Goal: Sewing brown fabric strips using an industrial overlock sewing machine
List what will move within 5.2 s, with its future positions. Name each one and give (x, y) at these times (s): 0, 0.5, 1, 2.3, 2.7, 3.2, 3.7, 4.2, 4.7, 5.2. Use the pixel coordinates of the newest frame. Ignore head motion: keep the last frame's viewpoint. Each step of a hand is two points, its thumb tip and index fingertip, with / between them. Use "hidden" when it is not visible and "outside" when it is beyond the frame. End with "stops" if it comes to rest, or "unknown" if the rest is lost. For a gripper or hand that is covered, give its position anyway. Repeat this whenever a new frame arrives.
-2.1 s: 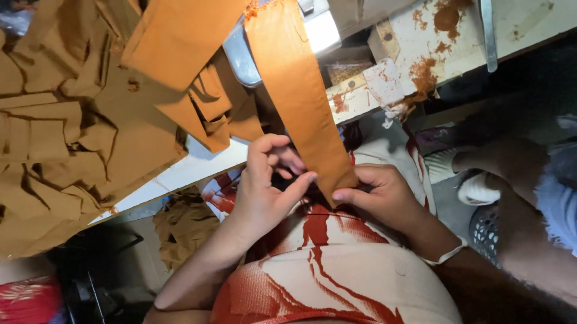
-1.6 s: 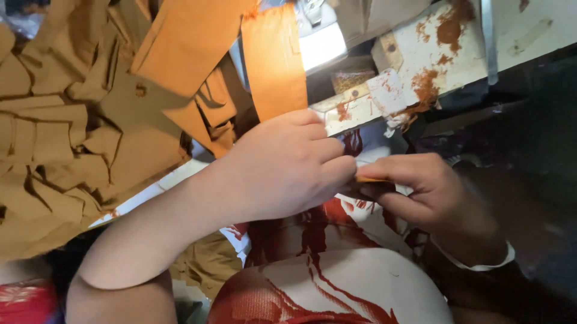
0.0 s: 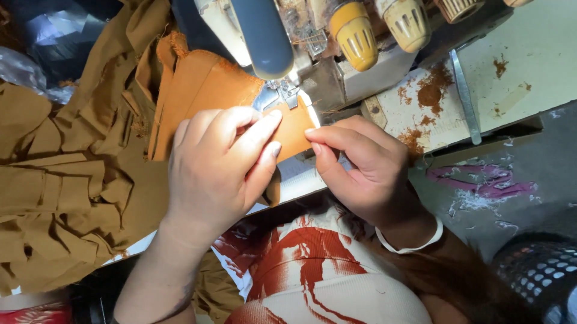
brown fabric strip: (287, 133) (231, 90) (220, 97) (220, 97) (220, 97) (220, 97) (220, 97) (220, 97) hidden hidden
brown fabric strip: hidden hidden hidden hidden (34, 221) (124, 202) (262, 173) (284, 143) (234, 151) (247, 156)
left hand: (273, 141)/(273, 117) (235, 90)/(230, 62) (195, 163)/(175, 131) unknown
right hand: (321, 142)/(311, 133) (335, 141)/(328, 125) (346, 133)/(341, 123) (339, 140)/(334, 134) (337, 139)/(334, 131) (280, 229)/(287, 168) (308, 159)/(308, 141) (305, 160)/(299, 133) (309, 152)/(302, 133) (266, 199)/(264, 172)

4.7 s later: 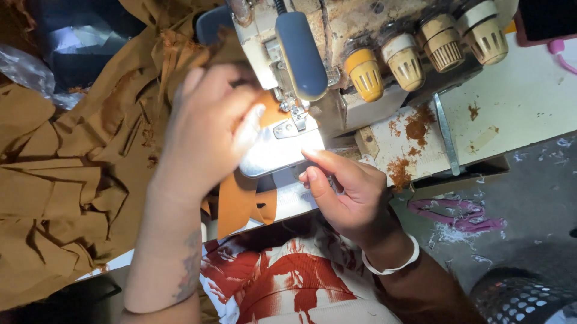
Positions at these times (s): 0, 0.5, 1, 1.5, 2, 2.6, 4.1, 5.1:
brown fabric strip: (242, 167) (254, 169) (272, 187) (292, 166) (288, 173) (294, 189) (294, 152) (240, 135)
left hand: (260, 110)/(263, 95) (249, 198)/(215, 150) (269, 252)/(237, 191) (321, 248)/(302, 232) (317, 265)/(306, 260) (381, 281)/(352, 262) (281, 154)/(290, 136) (232, 159)/(221, 122)
right hand: (313, 172)/(307, 154) (267, 215)/(266, 189) (297, 293)/(292, 251) (330, 260)/(336, 234) (326, 245)/(334, 246) (371, 292)/(377, 278) (331, 163)/(318, 154) (322, 180)/(318, 172)

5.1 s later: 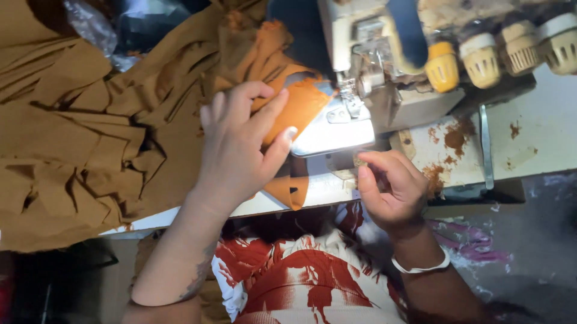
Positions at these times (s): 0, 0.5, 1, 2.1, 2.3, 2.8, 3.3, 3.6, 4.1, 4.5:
brown fabric strip: (293, 112) (304, 118) (300, 109) (300, 109) (300, 109) (300, 109) (300, 109) (300, 109) (300, 109) hidden
brown fabric strip: hidden hidden hidden hidden hidden (156, 177) (267, 157) (285, 149) (296, 140) (294, 112)
bunch of sewn brown strips: (257, 59) (242, 48) (246, 85) stops
left hand: (289, 131)/(285, 94) (292, 102)/(305, 75) (141, 152)/(142, 142) (69, 182)/(68, 160) (70, 174)/(53, 160) (172, 182)/(178, 170) (326, 140)/(323, 136) (329, 152)/(327, 142) (331, 143)/(333, 126) (311, 102)/(314, 87)
right hand: (367, 166)/(363, 159) (369, 173)/(362, 168) (474, 141)/(492, 136) (459, 135)/(478, 139) (452, 140)/(471, 146) (327, 210)/(336, 170) (338, 168)/(354, 158) (349, 162)/(344, 153) (362, 154)/(350, 140) (358, 160)/(349, 147)

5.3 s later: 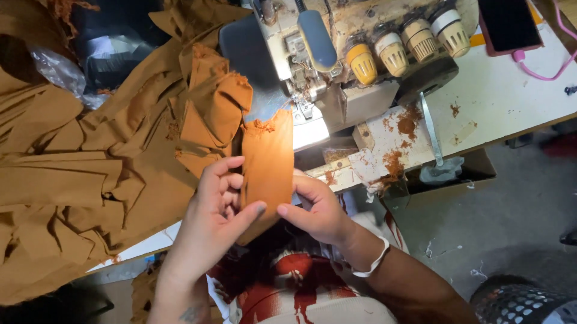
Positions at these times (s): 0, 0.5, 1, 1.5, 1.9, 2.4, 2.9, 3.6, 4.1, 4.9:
brown fabric strip: (267, 176) (269, 173) (277, 175) (288, 171) (290, 173) (291, 171) (297, 154) (296, 183) (289, 164) (281, 161)
bunch of sewn brown strips: (215, 108) (219, 95) (221, 90) (218, 96) (218, 96) (223, 95) (227, 100) (222, 110) (234, 125) (222, 127)
left hand: (260, 201)/(242, 160) (268, 100)/(256, 113) (258, 113)/(270, 117) (271, 102)/(275, 117) (267, 105)/(271, 120) (267, 108)/(271, 123) (257, 107)/(264, 114) (253, 112)/(237, 130) (217, 104)/(223, 124) (205, 121)/(201, 146)
right hand: (277, 205)/(275, 200) (278, 207)/(273, 193) (280, 208)/(267, 183) (280, 206)/(273, 194) (281, 205)/(272, 194) (283, 203)/(276, 194) (329, 161)/(330, 144) (282, 102)/(295, 117) (302, 176)/(310, 174) (303, 173)/(302, 180)

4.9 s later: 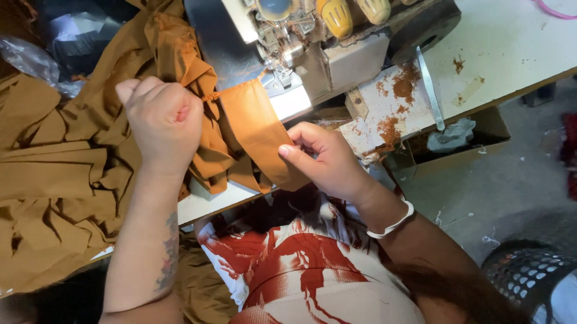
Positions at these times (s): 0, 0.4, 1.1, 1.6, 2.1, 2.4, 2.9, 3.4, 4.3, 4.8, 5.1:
brown fabric strip: (260, 135) (257, 135) (272, 132) (267, 171) (288, 117) (286, 107) (274, 90) (238, 70) (243, 67) stops
brown fabric strip: hidden hidden hidden hidden hidden hidden hidden hidden (33, 195) (127, 151) (188, 115)
bunch of sewn brown strips: (197, 103) (193, 103) (184, 67) stops
left hand: (179, 98)/(176, 125) (155, 104)/(160, 127) (331, 195)/(312, 191) (257, 156)/(238, 162) (289, 130)/(298, 114) (281, 115)/(284, 99) (276, 96)/(274, 78) (244, 71)/(228, 52) (44, 192)/(43, 183) (175, 129)/(163, 130) (272, 157)/(264, 126)
right hand: (285, 147)/(286, 154) (280, 149)/(292, 156) (346, 218)/(341, 210) (304, 174)/(313, 173) (305, 122)/(316, 108) (303, 121)/(311, 111) (305, 106)/(299, 98) (336, 116)/(329, 108) (320, 123)/(318, 121) (331, 120)/(314, 124) (307, 135)/(324, 123)

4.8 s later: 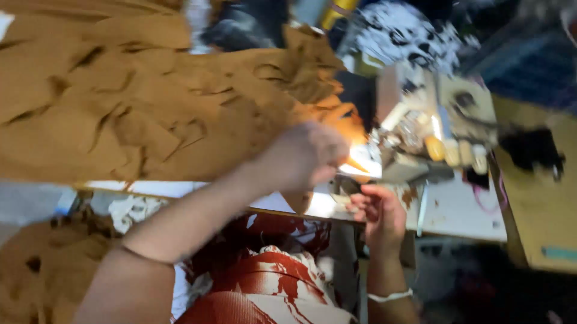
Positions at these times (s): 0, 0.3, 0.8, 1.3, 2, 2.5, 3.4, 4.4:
brown fabric strip: (279, 131) (311, 133) (352, 147) (358, 141) (350, 133) (339, 207) (360, 207) (386, 191)
left hand: (328, 141)/(325, 138) (358, 193)/(370, 173) (370, 195)/(380, 164) (372, 192)/(381, 153) (353, 178)/(339, 122) (316, 244)/(323, 188) (382, 262)/(388, 268) (411, 263)/(403, 253)
right hand: (387, 193)/(366, 189) (366, 193)/(377, 192) (400, 185)/(394, 174) (404, 182)/(400, 169) (390, 192)/(387, 182) (340, 238)/(318, 215) (351, 299)/(356, 292) (406, 271)/(404, 266)

